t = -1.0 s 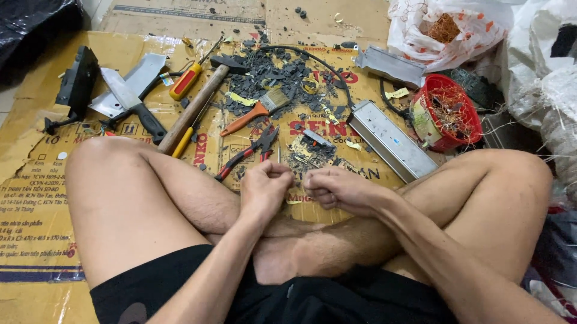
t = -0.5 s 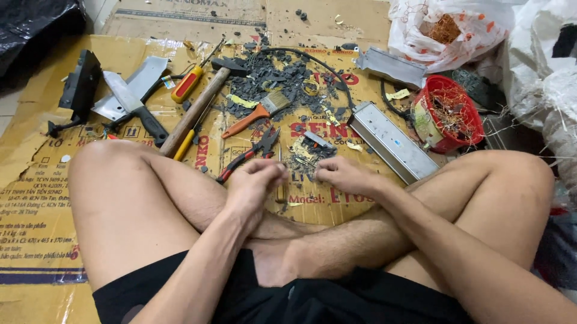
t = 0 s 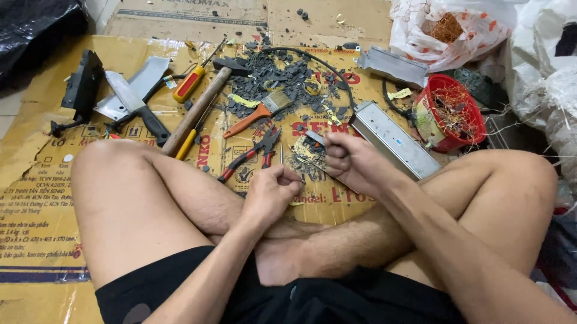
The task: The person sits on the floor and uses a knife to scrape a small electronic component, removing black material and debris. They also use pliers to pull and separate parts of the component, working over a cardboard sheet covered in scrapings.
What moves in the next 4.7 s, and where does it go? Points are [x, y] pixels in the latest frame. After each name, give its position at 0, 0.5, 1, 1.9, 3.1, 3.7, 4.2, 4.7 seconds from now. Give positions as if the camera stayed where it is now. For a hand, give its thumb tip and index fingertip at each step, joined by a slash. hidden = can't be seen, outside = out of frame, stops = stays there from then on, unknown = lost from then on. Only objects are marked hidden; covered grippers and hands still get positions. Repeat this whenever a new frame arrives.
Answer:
left hand: [296, 183]/[298, 180] [295, 174]/[295, 172] [296, 172]/[297, 175] [297, 174]/[297, 175] [290, 167]/[298, 172] [283, 163]/[290, 166] [287, 166]/[296, 170] [284, 164]/[293, 169]
right hand: [330, 134]/[330, 148] [300, 171]/[300, 182] [304, 168]/[299, 174] [306, 173]/[302, 186] [305, 168]/[311, 179] [315, 164]/[308, 174] [305, 172]/[310, 175] [308, 164]/[311, 184]

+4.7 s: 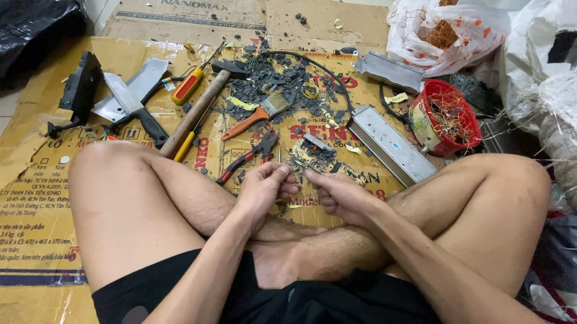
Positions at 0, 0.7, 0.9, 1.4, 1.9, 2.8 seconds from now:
left hand: [285, 166]/[293, 172] [272, 160]/[281, 163] [279, 163]/[287, 166] [274, 160]/[282, 165] [264, 154]/[272, 156] [262, 158]/[269, 160]

